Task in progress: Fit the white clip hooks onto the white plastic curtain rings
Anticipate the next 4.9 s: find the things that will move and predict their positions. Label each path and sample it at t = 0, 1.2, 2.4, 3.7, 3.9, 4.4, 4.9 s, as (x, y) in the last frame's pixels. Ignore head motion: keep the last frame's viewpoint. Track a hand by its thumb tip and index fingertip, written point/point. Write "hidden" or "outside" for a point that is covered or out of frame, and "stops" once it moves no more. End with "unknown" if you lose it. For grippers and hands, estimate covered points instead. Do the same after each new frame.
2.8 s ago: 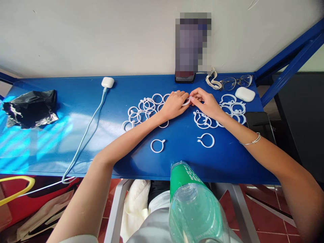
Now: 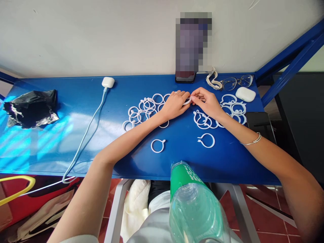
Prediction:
white plastic curtain ring with clip hook: (187, 102) (187, 102) (190, 94) (189, 92) stops
left hand: (190, 101)/(188, 101) (189, 101)/(188, 101) (193, 93)/(188, 99) (197, 98)/(191, 89) (197, 97)/(190, 92) stops
right hand: (189, 97)/(192, 98) (190, 97)/(191, 98) (194, 90)/(194, 92) (194, 91)/(195, 95) (196, 92)/(196, 96) (195, 92)/(195, 97) (195, 92)/(193, 95)

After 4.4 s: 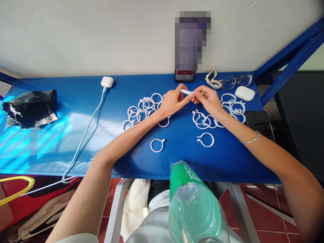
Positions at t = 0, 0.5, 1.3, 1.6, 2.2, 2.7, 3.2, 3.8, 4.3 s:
white plastic curtain ring with clip hook: (187, 92) (187, 92) (188, 95) (188, 97) (188, 96) (188, 96) (188, 96) (188, 97) (187, 102)
left hand: (196, 94)/(188, 93) (195, 94)/(189, 92) (197, 100)/(191, 92) (195, 101)/(191, 94) (196, 99)/(190, 94) (196, 99)/(191, 94) (196, 99)/(191, 94) (195, 101)/(190, 96) (193, 102)/(188, 101)
right hand: (194, 91)/(194, 96) (194, 91)/(192, 95) (192, 91)/(192, 95) (189, 93)/(191, 96) (193, 92)/(191, 94) (192, 93)/(192, 92) (192, 93)/(191, 93) (191, 93)/(191, 94) (189, 97)/(189, 99)

